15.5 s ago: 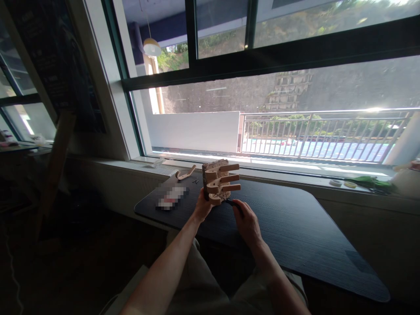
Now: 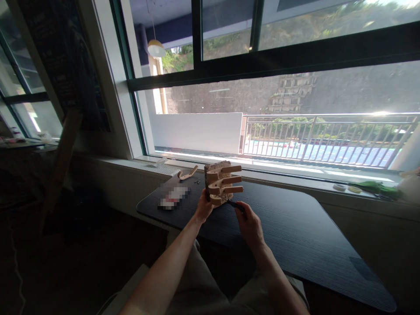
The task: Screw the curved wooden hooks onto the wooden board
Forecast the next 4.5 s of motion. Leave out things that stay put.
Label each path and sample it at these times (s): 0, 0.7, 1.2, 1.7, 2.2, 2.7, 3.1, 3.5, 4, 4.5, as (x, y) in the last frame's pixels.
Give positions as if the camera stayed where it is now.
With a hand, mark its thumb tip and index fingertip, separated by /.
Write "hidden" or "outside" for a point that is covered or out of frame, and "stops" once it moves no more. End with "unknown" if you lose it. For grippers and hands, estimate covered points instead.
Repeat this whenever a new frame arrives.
wooden board with curved hooks: (219, 183) (232, 212) stops
black-handled screwdriver: (237, 206) (220, 196) (225, 195) (223, 193) (224, 190) (224, 189) (224, 195) (221, 196) (221, 195) (224, 190)
left hand: (216, 186)/(222, 181) (219, 213)/(214, 221) (222, 206)/(226, 194) (226, 200)/(222, 202) (226, 203)/(220, 206) (224, 205)/(224, 204) (216, 208)/(214, 202) (220, 212)/(220, 208) stops
right hand: (238, 211)/(236, 203) (217, 188)/(220, 191) (223, 187)/(226, 188) (219, 185)/(222, 186) (223, 184)/(223, 186) (226, 184)/(223, 186) (224, 186)/(226, 188) (218, 188)/(220, 189) (219, 187)/(221, 187) (221, 183)/(224, 183)

